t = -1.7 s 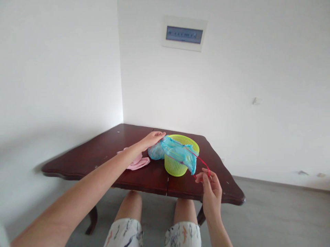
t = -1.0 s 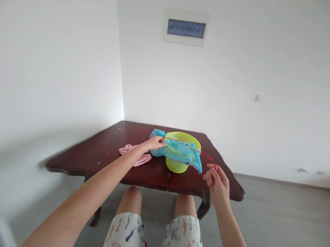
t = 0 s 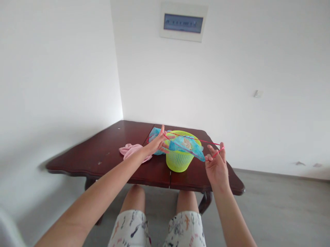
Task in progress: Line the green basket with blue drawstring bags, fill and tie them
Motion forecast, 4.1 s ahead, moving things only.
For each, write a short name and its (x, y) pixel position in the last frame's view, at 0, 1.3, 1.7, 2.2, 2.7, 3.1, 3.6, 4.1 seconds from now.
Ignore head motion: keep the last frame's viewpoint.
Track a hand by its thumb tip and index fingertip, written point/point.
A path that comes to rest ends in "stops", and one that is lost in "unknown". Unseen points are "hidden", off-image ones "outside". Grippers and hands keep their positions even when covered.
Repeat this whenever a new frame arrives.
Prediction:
blue drawstring bag: (185, 145) (180, 144) (184, 154) (185, 146) (182, 146) (182, 144) (179, 151) (181, 154)
left hand: (169, 132)/(171, 128) (152, 116)/(171, 122) (181, 140)/(183, 148) (191, 158)/(191, 160) (156, 134)/(154, 123) (163, 122)/(161, 112) (196, 122)/(199, 131) (191, 140)/(191, 141)
right hand: (216, 150)/(221, 143) (184, 147)/(183, 148) (202, 142)/(200, 134) (223, 135)/(220, 126) (224, 138)/(220, 135) (215, 133)/(228, 127) (174, 135)/(176, 143) (180, 143)/(177, 138)

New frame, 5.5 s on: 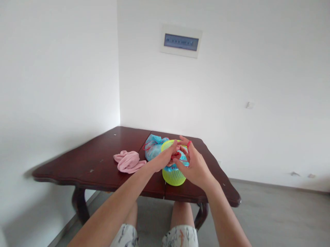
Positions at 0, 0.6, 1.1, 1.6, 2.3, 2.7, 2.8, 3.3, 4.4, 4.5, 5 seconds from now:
right hand: (176, 157)/(179, 139) (194, 143)/(192, 151) (189, 150)/(187, 143) (179, 153)/(172, 140) (179, 155)/(174, 144) (185, 153)/(184, 147) (183, 155)/(181, 156) (191, 159)/(190, 169) (183, 154)/(178, 155) (183, 154)/(179, 154) (187, 148)/(183, 150)

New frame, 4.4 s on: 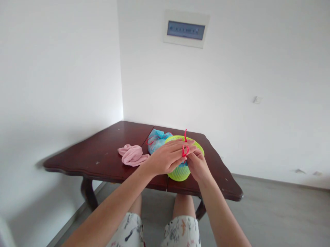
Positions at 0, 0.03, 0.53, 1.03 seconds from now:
blue drawstring bag: (181, 161) (181, 161) (182, 152) (185, 143)
left hand: (186, 159)/(199, 150) (186, 160)/(199, 152) (172, 153)/(172, 162) (175, 164)/(174, 155)
right hand: (186, 149)/(181, 150) (187, 149)/(182, 149) (190, 143)/(186, 146) (193, 122)/(193, 119)

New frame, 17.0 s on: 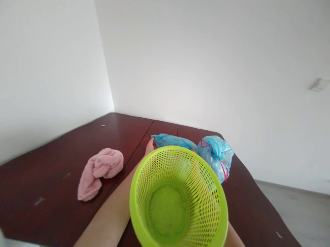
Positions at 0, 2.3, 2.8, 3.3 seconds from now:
blue drawstring bag: (174, 142) hidden (186, 145) (181, 140)

